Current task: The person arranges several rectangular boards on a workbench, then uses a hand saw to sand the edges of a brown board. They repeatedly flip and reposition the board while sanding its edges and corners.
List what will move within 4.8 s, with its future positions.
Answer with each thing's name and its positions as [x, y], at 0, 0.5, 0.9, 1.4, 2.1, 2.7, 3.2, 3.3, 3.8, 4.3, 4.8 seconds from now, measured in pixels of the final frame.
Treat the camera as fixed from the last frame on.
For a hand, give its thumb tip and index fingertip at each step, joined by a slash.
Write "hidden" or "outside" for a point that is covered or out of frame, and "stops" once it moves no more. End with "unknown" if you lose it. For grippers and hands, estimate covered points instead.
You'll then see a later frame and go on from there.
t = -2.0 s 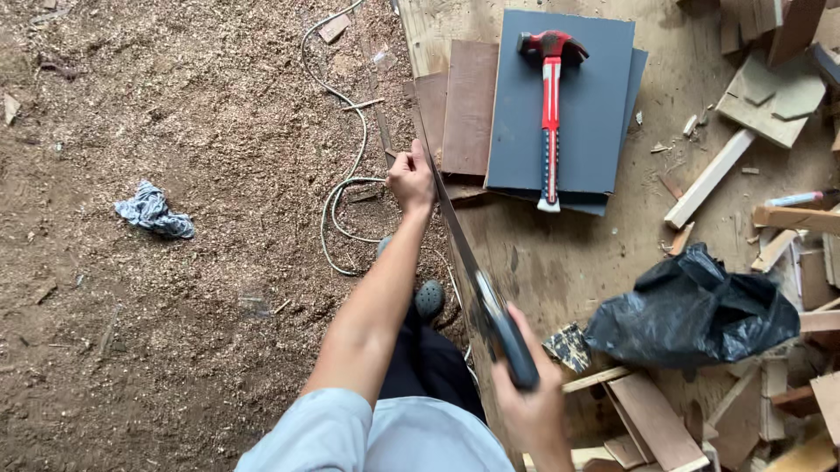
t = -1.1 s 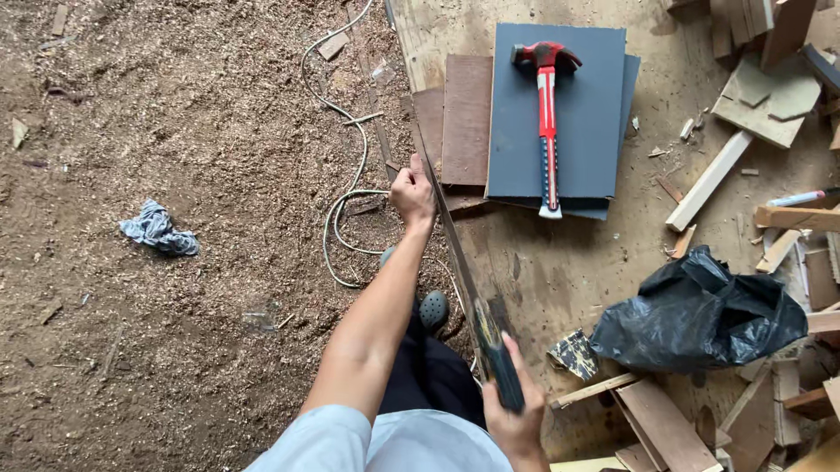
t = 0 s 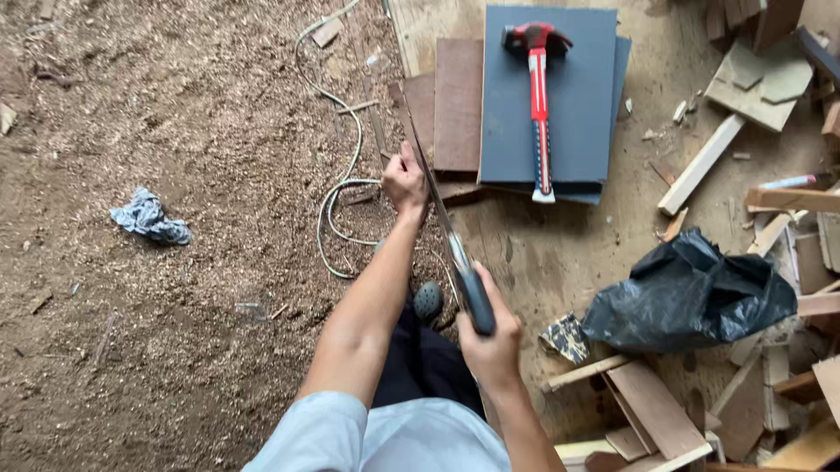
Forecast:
hand saw with black handle: [446, 229] [440, 205] [446, 243] [443, 248] [588, 213] [665, 242] [647, 237] stops
red claw hammer: [539, 106] [539, 106] [539, 106] [539, 106] [539, 106] [539, 106] [546, 107] [537, 108] [664, 175] stops
thin plywood strip: [404, 134] [405, 132] [399, 133] [371, 146] [445, 79] [709, 118] [682, 152] stops
grey and brown plywood board: [547, 96] [547, 96] [547, 96] [547, 96] [547, 96] [547, 96] [547, 96] [547, 96] [548, 111] [537, 115] outside
grey and brown plywood board: [619, 94] [619, 94] [619, 94] [619, 94] [619, 94] [619, 94] [619, 94] [619, 94] [625, 106] [616, 110] outside
left hand: [404, 147]/[412, 172] [405, 142]/[410, 170] [401, 143]/[416, 165] [365, 154]/[385, 161] [442, 83]/[437, 123] [725, 62]/[701, 96] [533, 59]/[529, 53] [525, 62]/[521, 49] [519, 38]/outside [552, 38]/[534, 30] outside
right hand: [466, 314]/[481, 264] [457, 270]/[468, 224] [469, 322]/[482, 273] [459, 327]/[473, 281] [584, 353]/[629, 319] [564, 276]/[614, 266] [518, 162]/[557, 147] [520, 151]/[549, 133] [582, 196]/[616, 215] [544, 169]/[552, 206] outside

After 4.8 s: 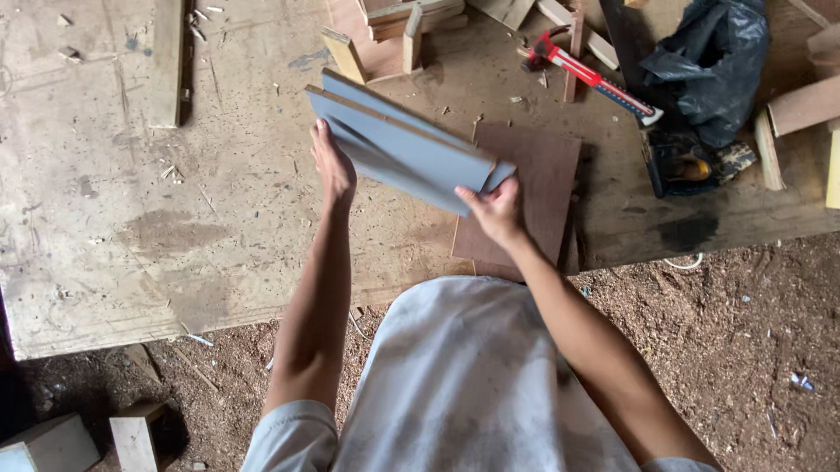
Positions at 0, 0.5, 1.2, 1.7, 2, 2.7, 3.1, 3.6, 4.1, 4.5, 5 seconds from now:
grey and brown plywood board: [404, 155] [356, 202] [352, 202] [352, 202] [352, 202] hidden hidden hidden hidden hidden hidden
grey and brown plywood board: [413, 121] [385, 181] [402, 181] [402, 181] [402, 181] [391, 186] [350, 183] [349, 158] [351, 157] [349, 153] [353, 165]
grey and brown plywood board: [525, 194] [525, 194] [529, 197] [532, 194] [557, 189] [494, 159] [418, 183] [411, 179] [413, 180] [410, 174] [366, 163]
grey and brown plywood board: [505, 270] [505, 270] [505, 270] [505, 270] [505, 270] [505, 270] [505, 270] [548, 198] [524, 212] [560, 164] [427, 181]
left hand: [320, 122]/[326, 119] [330, 139]/[334, 151] [469, 218]/[449, 230] [500, 240]/[473, 245] [518, 235]/[506, 238] [349, 200]/[346, 202] [359, 206]/[350, 211] [386, 192]/[357, 190] [381, 186]/[350, 188] [369, 181]/[352, 186] [354, 185]/[348, 168]
right hand: [462, 192]/[477, 169] [431, 247]/[424, 234] [543, 207]/[587, 196] [545, 206]/[587, 188] [573, 196]/[613, 175] [531, 154]/[540, 149] [445, 184]/[461, 157] [534, 181]/[602, 155] [520, 185]/[567, 159] [597, 122]/[605, 132] [456, 157]/[489, 145]

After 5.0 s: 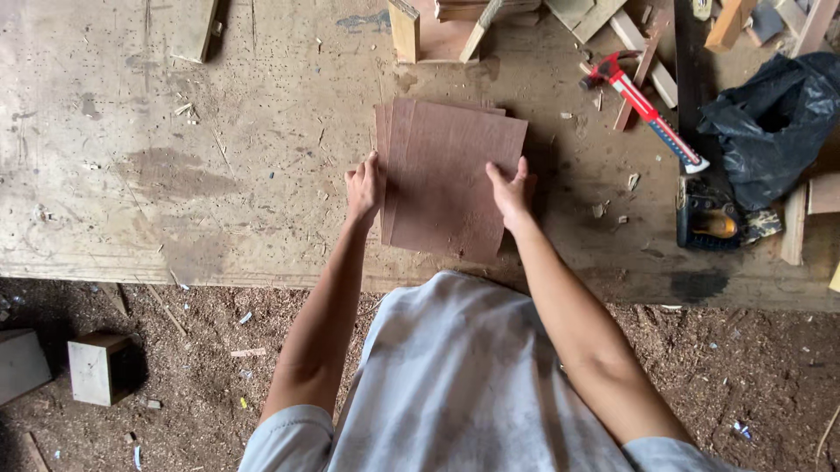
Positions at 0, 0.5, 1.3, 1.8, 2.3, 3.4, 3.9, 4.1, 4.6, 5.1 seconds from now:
grey and brown plywood board: hidden hidden [490, 123] [491, 126] [493, 141] [501, 115] [498, 125] [492, 124] [498, 110] [542, 82]
grey and brown plywood board: [382, 147] [448, 109] [487, 134] [485, 138] [487, 151] [493, 128] [493, 137] [487, 135] [493, 121] [532, 95]
grey and brown plywood board: [399, 151] [454, 118] [480, 146] [484, 150] [486, 161] [492, 138] [492, 147] [486, 145] [492, 133] [533, 106]
grey and brown plywood board: [454, 180] [448, 186] [484, 152] [514, 159] [518, 158] [525, 141] [517, 144] [511, 142] [513, 143] [593, 108]
left hand: [379, 167]/[375, 148] [403, 144]/[385, 161] [395, 149]/[412, 111] [403, 141]/[421, 121] [404, 150]/[425, 126] [414, 156]/[439, 105] [457, 164]/[437, 128] [455, 166]/[437, 132] [467, 151]/[439, 94] [494, 130]/[463, 86]
right hand: [489, 162]/[523, 156] [468, 173]/[518, 164] [498, 186]/[538, 138] [499, 178]/[536, 142] [587, 162]/[549, 145] [601, 134]/[567, 94] [514, 168]/[547, 130] [514, 168]/[544, 134] [518, 154]/[526, 134] [558, 127]/[600, 82]

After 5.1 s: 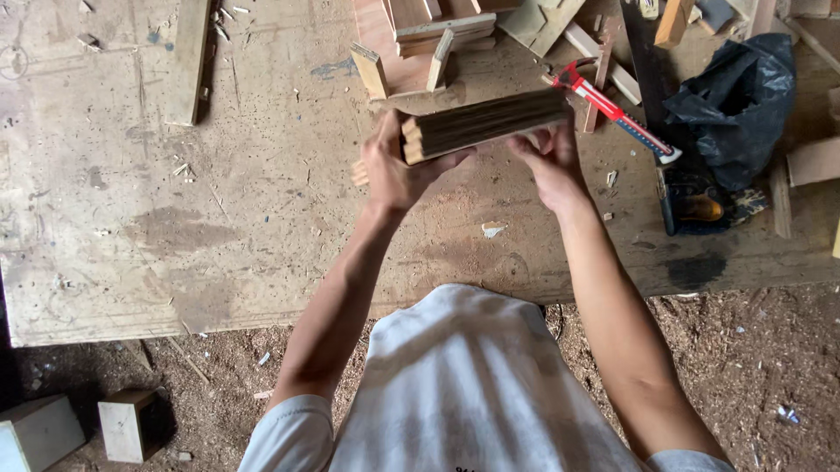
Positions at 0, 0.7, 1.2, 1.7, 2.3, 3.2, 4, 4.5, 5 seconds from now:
grey and brown plywood board: [480, 110] [448, 184] [427, 200] [440, 188] [445, 195] [446, 182] [452, 207] [461, 201] [461, 201]
grey and brown plywood board: [483, 119] [449, 147] [431, 162] [445, 169] [450, 184] [451, 155] hidden hidden hidden
grey and brown plywood board: [486, 128] hidden hidden [438, 158] [443, 174] [443, 142] hidden hidden hidden
grey and brown plywood board: [488, 139] hidden hidden [444, 154] [449, 168] [450, 139] hidden hidden hidden
left hand: [453, 156]/[418, 121] [456, 267]/[447, 221] [380, 188]/[375, 173] [346, 184]/[372, 165] [404, 216]/[379, 180] [407, 192]/[390, 169] [419, 193]/[401, 182] [427, 157]/[438, 156] [416, 165]/[437, 150]
right hand: [513, 144]/[546, 97] [503, 181]/[524, 166] [496, 206]/[502, 166] [502, 194]/[507, 169] [491, 198]/[513, 155] [498, 188]/[521, 149] [491, 193]/[527, 153] [440, 200]/[441, 159] [449, 187]/[440, 141]

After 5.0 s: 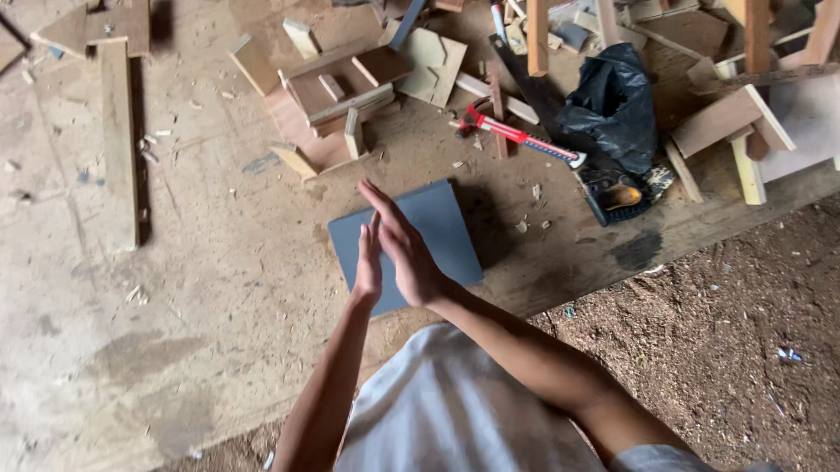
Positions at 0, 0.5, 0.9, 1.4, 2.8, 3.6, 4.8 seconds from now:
grey and brown plywood board: [406, 249] [410, 244] [413, 248] [469, 213] [520, 182] [510, 200] [485, 221]
grey and brown plywood board: hidden hidden hidden [391, 248] [379, 162] [383, 240] [389, 221]
left hand: [362, 219]/[381, 199] [360, 242]/[330, 242] [375, 255]/[349, 256] [407, 266]/[364, 234] [330, 180]/[332, 188] [335, 258]/[344, 272] [406, 282]/[364, 246]
right hand: [390, 234]/[375, 194] [457, 230]/[477, 212] [455, 236]/[481, 221] [517, 207]/[519, 215] [575, 193]/[572, 188] [559, 223]/[567, 225] [522, 220]/[525, 220]

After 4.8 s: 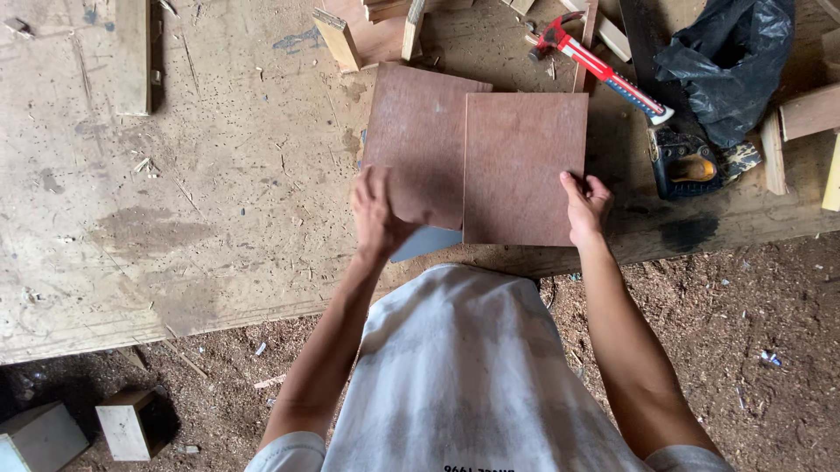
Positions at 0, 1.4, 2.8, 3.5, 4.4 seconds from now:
grey and brown plywood board: [525, 168] [557, 177] [520, 144] [485, 171] [559, 166]
grey and brown plywood board: [420, 147] [423, 147] [400, 61] stops
left hand: [426, 218]/[388, 170] [442, 250]/[410, 192] [471, 134]/[462, 137] [445, 167]/[435, 167] [559, 159]/[540, 144]
right hand: [566, 174]/[568, 175] [607, 198]/[610, 197] [578, 154]/[582, 155] [533, 165]/[533, 177] [578, 150]/[585, 131]

